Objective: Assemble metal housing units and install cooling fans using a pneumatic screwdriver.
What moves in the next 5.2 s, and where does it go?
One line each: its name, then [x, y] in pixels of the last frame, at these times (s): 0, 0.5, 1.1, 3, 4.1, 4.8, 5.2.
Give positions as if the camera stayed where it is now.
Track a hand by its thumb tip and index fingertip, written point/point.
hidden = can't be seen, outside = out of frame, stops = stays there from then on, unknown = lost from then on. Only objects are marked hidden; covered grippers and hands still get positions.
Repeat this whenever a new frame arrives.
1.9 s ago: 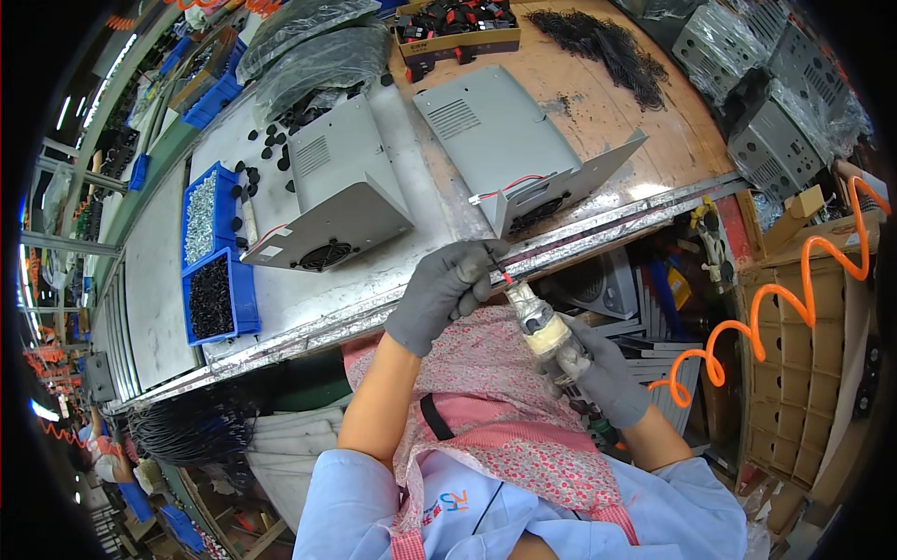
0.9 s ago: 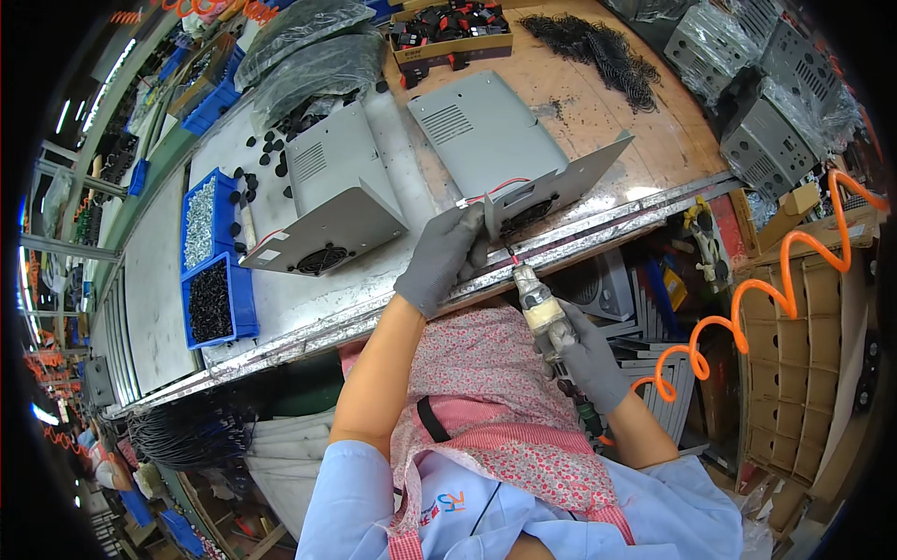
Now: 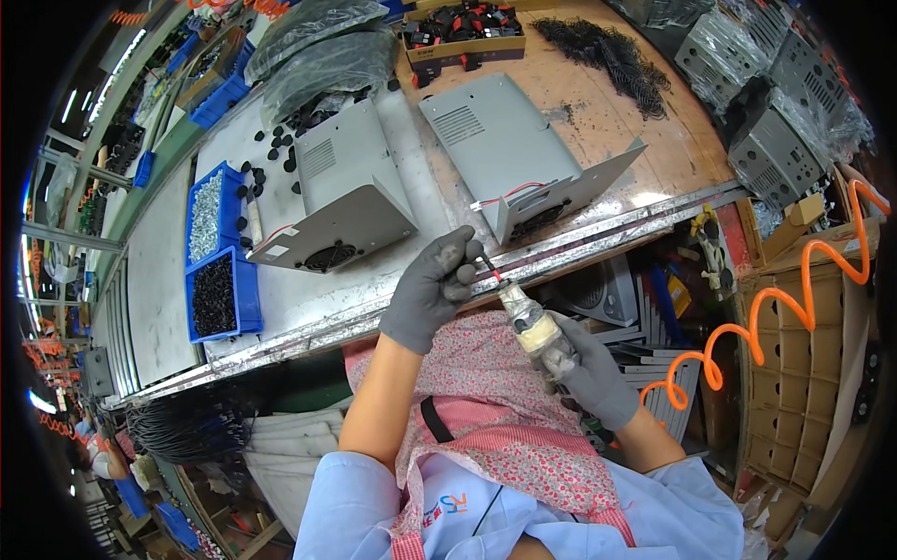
pneumatic screwdriver: [538, 333] [530, 339] [578, 327] [602, 302] [627, 294] [732, 248] [727, 233]
left hand: [453, 245]/[469, 231] [455, 246]/[473, 229] [452, 245]/[472, 231] [521, 247]/[519, 219] [216, 318]/[200, 311] [192, 311]/[177, 296] [209, 322]/[183, 303]
right hand: [550, 353]/[544, 312] [541, 359]/[531, 317] [578, 350]/[576, 312] [634, 306]/[606, 292] [665, 301]/[647, 285] [739, 271]/[750, 253] [730, 243]/[736, 232]

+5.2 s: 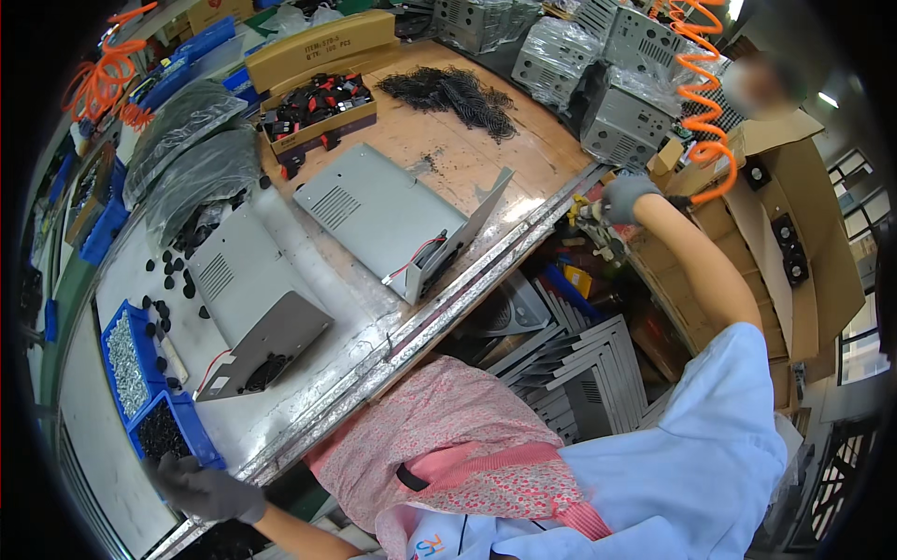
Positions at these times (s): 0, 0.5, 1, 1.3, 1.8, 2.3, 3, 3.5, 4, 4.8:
pneumatic screwdriver: [605, 211] [587, 211] stops
gray metal housing with fan: [258, 304] [258, 304] [258, 304] [253, 298] [241, 298] [218, 342] [223, 352] [225, 342] [229, 327] [248, 317]
red and black rocker switch: hidden hidden hidden hidden hidden [295, 332] [287, 400] [260, 407] [243, 393] [217, 400]
red and black rocker switch: hidden hidden hidden hidden hidden [341, 342] [332, 373] [317, 386] [339, 380] [373, 370]
left hand: [176, 473]/[143, 460] [152, 463]/[124, 452] [267, 410]/[257, 405] [266, 409]/[260, 398] [263, 397]/[256, 394] [249, 391]/[241, 383] [269, 395]/[253, 363] [288, 392]/[248, 369] [268, 385]/[229, 362] [334, 351]/[371, 352]
right hand: [610, 217]/[613, 205] [511, 163]/[514, 149] [355, 111]/[346, 87] [313, 109]/[301, 81] [278, 88]/[281, 96] [288, 268]/[312, 338] [312, 388]/[275, 367] [300, 386]/[257, 375] [277, 377]/[254, 358] [386, 395]/[355, 348]

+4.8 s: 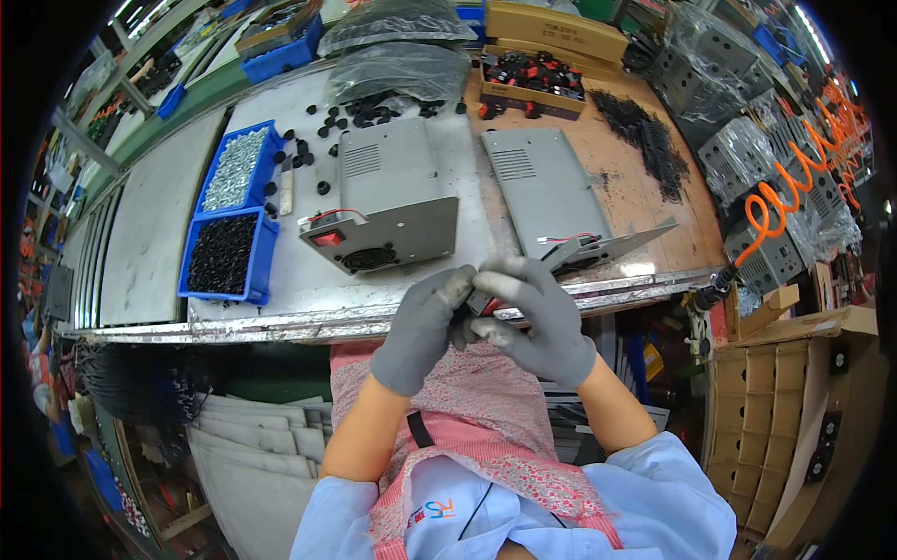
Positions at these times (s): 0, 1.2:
red and black rocker switch: [482, 302] [588, 255]
left hand: [462, 266]/[484, 290] [593, 275]/[574, 228]
right hand: [479, 330]/[486, 273] [606, 266]/[616, 222]

